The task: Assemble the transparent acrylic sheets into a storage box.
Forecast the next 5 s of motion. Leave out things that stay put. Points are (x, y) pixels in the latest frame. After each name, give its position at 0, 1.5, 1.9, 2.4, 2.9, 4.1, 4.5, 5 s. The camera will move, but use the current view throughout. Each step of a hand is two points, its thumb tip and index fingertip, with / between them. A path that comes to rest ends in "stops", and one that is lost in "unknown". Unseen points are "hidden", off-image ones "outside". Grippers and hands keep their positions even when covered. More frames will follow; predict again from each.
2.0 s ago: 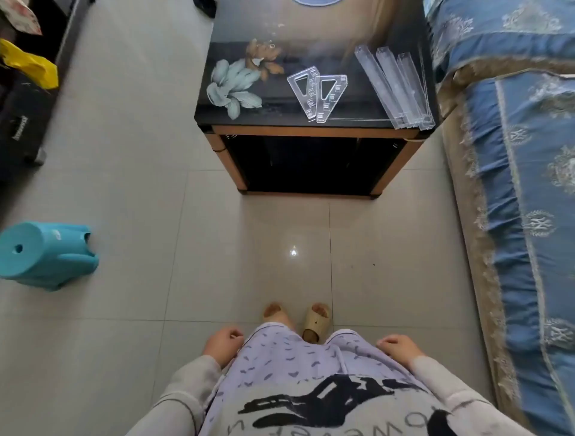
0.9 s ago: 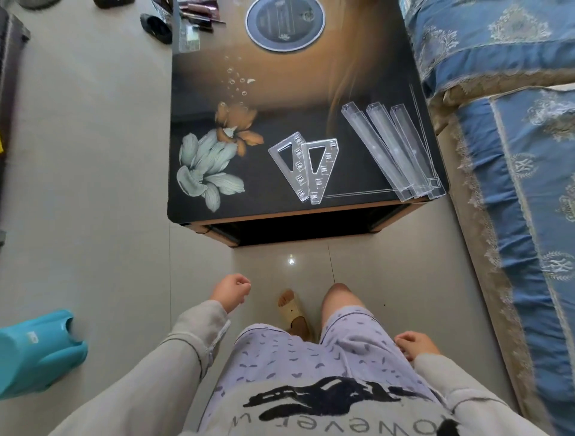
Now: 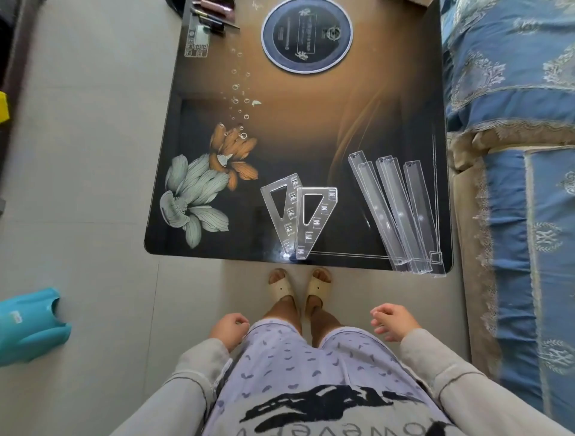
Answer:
clear triangular acrylic side panel: (283, 212) (282, 197) (252, 202) (248, 188) (249, 185) (232, 182) stops
clear triangular acrylic side panel: (314, 218) (314, 218) (314, 218) (314, 218) (314, 218) (314, 218) (314, 218) (318, 206)
long clear acrylic shelf strip: (376, 209) (372, 199) (324, 222) (310, 226) (310, 229) (289, 226) (290, 228) (283, 229)
left hand: (245, 326)/(251, 327) (295, 192)/(285, 193) (249, 199)/(253, 197) (243, 187)/(246, 187) (245, 184)/(246, 187) (235, 210)/(222, 199) (296, 236)/(295, 204) (306, 231)/(304, 207)
right hand: (376, 314)/(371, 316) (366, 207)/(377, 197) (321, 233)/(320, 215) (302, 234)/(292, 215) (301, 232)/(291, 216) (322, 229)/(321, 210) (342, 216)/(340, 213) (323, 212)/(329, 216)

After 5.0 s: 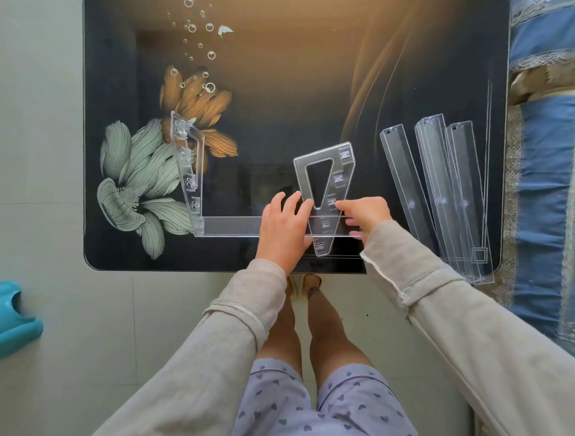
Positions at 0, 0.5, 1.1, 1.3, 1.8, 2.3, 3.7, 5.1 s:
clear triangular acrylic side panel: (189, 171) (189, 171) (189, 171) (189, 171) (189, 171) (189, 171) (209, 189) (209, 191)
clear triangular acrylic side panel: (326, 191) (371, 184) (374, 181) (374, 178) (374, 179) (380, 177) (390, 177) (386, 178)
long clear acrylic shelf strip: (279, 227) (281, 225) (281, 228) (280, 228) (277, 229) (284, 232) (298, 240) (299, 239)
long clear acrylic shelf strip: (411, 196) (411, 196) (411, 196) (411, 196) (411, 196) (411, 196) hidden (306, 219)
left hand: (312, 230)/(308, 195) (313, 230)/(313, 207) (349, 236)/(354, 214) (349, 239)/(355, 214) (345, 239)/(352, 218) (354, 239)/(357, 219) (211, 226)/(211, 214) (203, 224)/(201, 210)
right hand: (335, 203)/(342, 206) (379, 202)/(380, 192) (373, 198)/(381, 204) (373, 195)/(380, 204) (369, 196)/(376, 206) (375, 197)/(383, 207) (393, 188)/(407, 165) (290, 237)/(260, 212)

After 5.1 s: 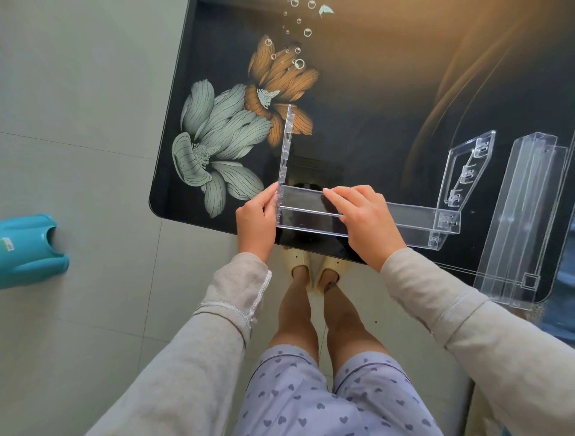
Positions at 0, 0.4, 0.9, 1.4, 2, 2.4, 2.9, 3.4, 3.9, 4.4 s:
clear triangular acrylic side panel: (285, 164) (285, 163) (284, 160) (283, 160) (289, 157) (289, 157) (289, 157) (291, 151) stops
clear triangular acrylic side panel: (461, 184) (461, 184) (461, 184) (461, 184) (468, 186) (479, 190) (480, 182) stops
long clear acrylic shelf strip: (368, 209) (367, 208) (366, 209) (363, 205) (352, 205) (355, 206) (363, 207) stops
long clear acrylic shelf strip: (519, 216) (519, 216) (519, 216) (519, 216) (519, 216) (519, 216) (519, 216) (520, 206) (440, 172) (383, 187)
left hand: (274, 193)/(272, 180) (275, 192)/(273, 180) (279, 195)/(277, 181) (286, 196)/(272, 173) (430, 228)/(437, 198) (433, 223)/(444, 200) (375, 184)/(379, 164) (295, 179)/(289, 159) (285, 178)/(289, 159) (280, 178)/(287, 159)
right hand: (352, 223)/(330, 193) (351, 220)/(329, 189) (346, 217)/(327, 187) (351, 219)/(348, 187) (449, 230)/(447, 216) (456, 229)/(447, 223) (504, 215)/(521, 213) (518, 208)/(511, 207) (440, 188)/(438, 189) (375, 204)/(362, 171)

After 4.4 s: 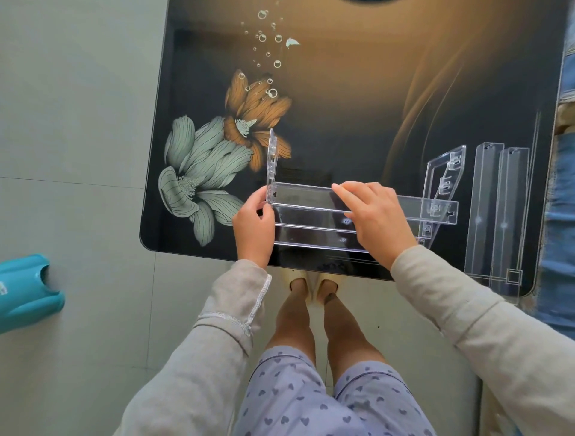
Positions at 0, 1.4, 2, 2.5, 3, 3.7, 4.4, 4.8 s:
clear triangular acrylic side panel: (271, 178) (275, 178) (294, 175) (294, 175) (294, 175) (294, 175) (275, 179) (274, 182)
clear triangular acrylic side panel: (442, 191) (442, 191) (442, 191) (453, 200) (457, 200) (453, 195) stops
long clear acrylic shelf strip: (361, 202) (354, 200) (354, 201) (351, 201) (345, 203) (354, 207) stops
long clear acrylic shelf strip: (482, 214) (482, 214) (482, 214) (482, 214) (482, 214) (482, 214) (509, 198) (405, 179)
left hand: (263, 204)/(269, 184) (267, 206)/(268, 185) (392, 212)/(393, 186) (420, 212)/(425, 186) (415, 214)/(419, 188) (306, 191)/(294, 159) (268, 197)/(267, 181) (269, 200)/(269, 186)
right hand: (356, 219)/(340, 189) (347, 216)/(332, 183) (465, 216)/(467, 197) (458, 191)/(439, 181) (447, 191)/(439, 179) (492, 211)/(494, 202) (499, 204)/(499, 211) (404, 195)/(400, 185)

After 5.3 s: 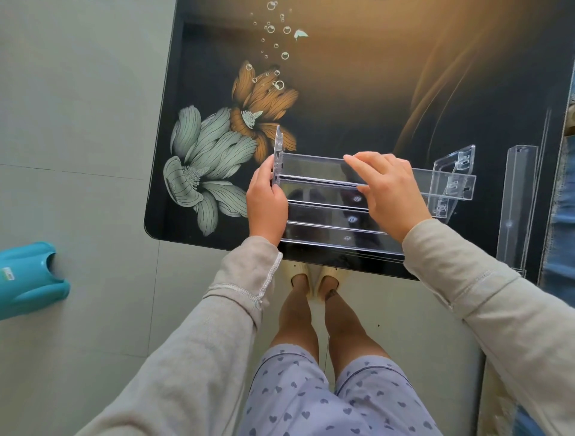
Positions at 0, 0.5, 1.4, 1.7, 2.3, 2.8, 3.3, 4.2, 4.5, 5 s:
clear triangular acrylic side panel: (451, 189) (451, 189) (451, 189) (451, 189) (461, 201) (456, 201) (462, 203) stops
long clear acrylic shelf strip: (373, 175) (369, 177) (367, 177) (367, 176) (362, 179) (358, 180) (362, 182) (368, 183) stops
long clear acrylic shelf strip: (516, 218) (516, 218) (516, 218) (516, 218) (516, 218) (516, 218) (516, 218) (516, 211) (523, 175) (384, 170)
left hand: (271, 185)/(272, 155) (277, 171)/(279, 156) (297, 160)/(276, 135) (388, 184)/(385, 163) (441, 192)/(442, 168) (439, 194)/(439, 168) (444, 196)/(444, 171) (295, 171)/(284, 154) (287, 165)/(287, 151) (279, 166)/(286, 142)
right hand: (365, 188)/(351, 159) (360, 186)/(346, 156) (372, 195)/(372, 160) (456, 212)/(477, 189) (451, 210)/(446, 192) (444, 211)/(447, 192) (451, 214)/(451, 195) (503, 217)/(537, 210) (508, 182)/(534, 154) (368, 172)/(355, 136)

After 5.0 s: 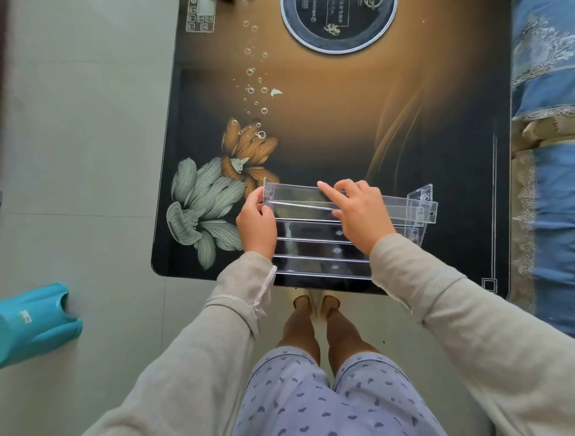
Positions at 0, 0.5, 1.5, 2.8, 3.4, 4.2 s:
clear triangular acrylic side panel: (269, 205) (269, 200) (269, 201) (267, 218) stops
clear triangular acrylic side panel: (419, 223) (419, 223) (419, 223) (425, 229) (424, 229) (422, 239)
long clear acrylic shelf strip: (350, 203) (348, 195) (346, 192) (347, 192) (344, 195) (353, 199)
left hand: (261, 208)/(266, 187) (264, 195)/(266, 178) (267, 183)/(266, 182) (424, 199)/(427, 177) (418, 204)/(421, 182) (317, 272)/(325, 255)
right hand: (336, 206)/(322, 177) (335, 199)/(321, 170) (336, 197)/(318, 170) (423, 215)/(420, 202) (419, 220)/(420, 200) (433, 251)/(434, 241)

